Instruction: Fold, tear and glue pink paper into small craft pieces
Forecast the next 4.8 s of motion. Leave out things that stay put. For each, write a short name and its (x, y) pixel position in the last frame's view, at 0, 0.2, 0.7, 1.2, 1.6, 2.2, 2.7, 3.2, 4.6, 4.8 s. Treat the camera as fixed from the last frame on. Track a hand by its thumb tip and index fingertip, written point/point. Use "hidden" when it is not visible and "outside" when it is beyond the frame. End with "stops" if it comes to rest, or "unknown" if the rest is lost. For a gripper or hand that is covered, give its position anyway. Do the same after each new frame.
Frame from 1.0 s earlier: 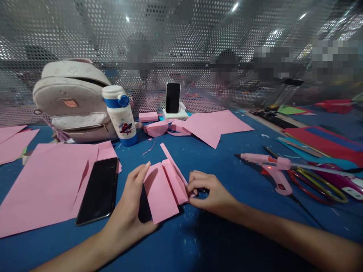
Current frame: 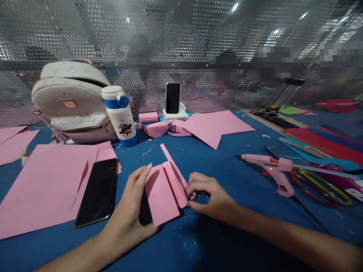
left hand: (157, 210)/(152, 166) (157, 210)/(152, 165) (157, 209)/(152, 165) (158, 210)/(150, 165) (161, 210)/(149, 164) (161, 211)/(148, 165) (163, 211)/(149, 166) (161, 212)/(149, 165) (160, 218)/(153, 168) (161, 218)/(153, 168)
right hand: (189, 199)/(189, 202) (190, 198)/(190, 201) (179, 210)/(192, 202) (180, 206)/(195, 203) (180, 207)/(193, 206) (184, 207)/(195, 209) (183, 208)/(200, 199) (194, 200)/(194, 208) stops

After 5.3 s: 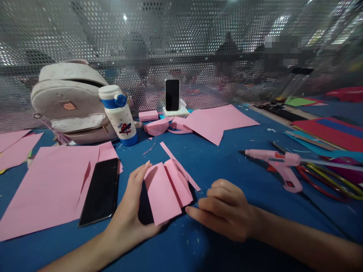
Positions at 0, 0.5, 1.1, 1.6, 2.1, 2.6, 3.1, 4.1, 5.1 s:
pink paper bag with handle: (167, 190) (170, 199) (172, 206) (170, 203) (164, 191) (167, 195) (166, 187) (177, 142) (196, 137)
left hand: (162, 211)/(150, 164) (164, 220)/(154, 168) (174, 240)/(165, 176) (167, 235)/(172, 189) (137, 180)/(163, 180) (146, 185)/(167, 184) (142, 173)/(166, 176) (142, 169)/(161, 167) (168, 146)/(167, 140)
right hand: (197, 207)/(191, 211) (196, 203)/(186, 191) (200, 219)/(184, 209) (202, 215)/(188, 191) (203, 209)/(190, 190) (191, 218)/(181, 183) (193, 206)/(187, 188) (182, 118)/(182, 121) (215, 178)/(202, 168)

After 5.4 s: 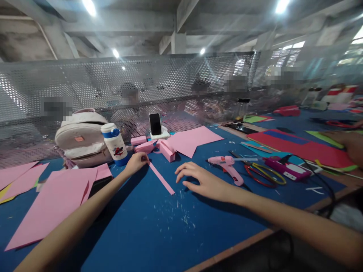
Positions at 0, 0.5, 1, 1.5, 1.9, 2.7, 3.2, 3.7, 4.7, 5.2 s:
narrow pink paper strip: (161, 178) (160, 178) (160, 180) (162, 180) (158, 198) (171, 203) (163, 198) (159, 192) (160, 182) (179, 204)
left hand: (151, 159)/(150, 155) (151, 163)/(150, 159) (142, 169)/(141, 166) (147, 168)/(146, 167) (148, 189)/(142, 203) (149, 194)/(143, 212) (156, 195)/(157, 191) (152, 187)/(154, 190) (151, 184)/(151, 186) (154, 194)/(156, 196)
right hand: (184, 182)/(178, 185) (173, 187)/(167, 190) (182, 184)/(176, 186) (181, 194)/(174, 197) (178, 193)/(152, 196) (177, 198)/(170, 203) (166, 195)/(172, 198) (161, 188)/(160, 189) (160, 182)/(164, 183) (163, 178)/(167, 183)

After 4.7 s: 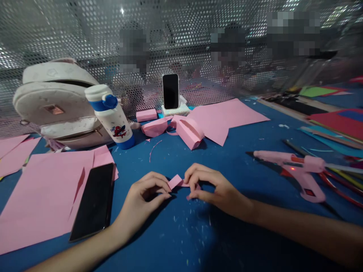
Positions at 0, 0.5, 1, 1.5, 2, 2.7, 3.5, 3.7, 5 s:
narrow pink paper strip: (180, 182) (211, 219) (185, 195) (191, 206) (182, 199) (182, 204) (184, 199) stops
left hand: (171, 193)/(171, 196) (177, 211)/(181, 216) (165, 197)/(179, 192) (181, 230)/(184, 235) (169, 198)/(167, 209) (170, 201)/(178, 206) (167, 199)/(179, 205) (167, 199)/(179, 204) (165, 201)/(185, 199)
right hand: (187, 194)/(194, 196) (191, 186)/(198, 194) (193, 169)/(197, 176) (192, 176)/(197, 182) (191, 188)/(188, 192) (190, 194)/(190, 193) (189, 190)/(185, 190) (188, 192)/(185, 191) (187, 198)/(184, 203)

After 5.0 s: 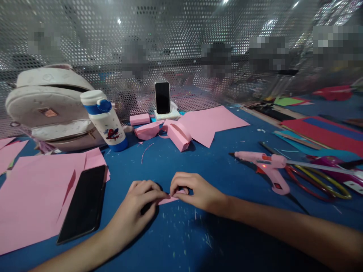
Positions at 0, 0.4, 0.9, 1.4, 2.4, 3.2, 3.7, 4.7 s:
left hand: (155, 198)/(173, 195) (154, 200)/(175, 197) (156, 203)/(170, 201) (157, 203)/(171, 197) (155, 206)/(172, 199) stops
right hand: (175, 194)/(172, 199) (174, 194)/(172, 197) (176, 210)/(167, 199) (183, 203)/(186, 203) (183, 191)/(192, 195) (183, 196)/(193, 202) (179, 205)/(177, 200) (179, 204)/(175, 199)

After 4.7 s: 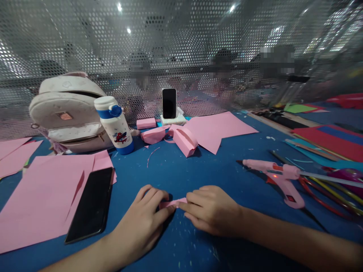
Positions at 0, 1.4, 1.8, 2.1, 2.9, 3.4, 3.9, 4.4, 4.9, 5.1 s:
left hand: (160, 212)/(178, 206) (151, 225)/(168, 206) (136, 218)/(163, 209) (149, 231)/(166, 212) (149, 232)/(169, 212) (145, 218)/(166, 219) (160, 216)/(172, 209) stops
right hand: (184, 212)/(181, 206) (185, 210)/(178, 206) (185, 208)/(180, 208) (186, 209)/(182, 208) (185, 210)/(182, 209) (186, 208)/(179, 206) (187, 204)/(179, 206) (184, 210)/(183, 201) (185, 205)/(182, 199) (186, 203)/(185, 200)

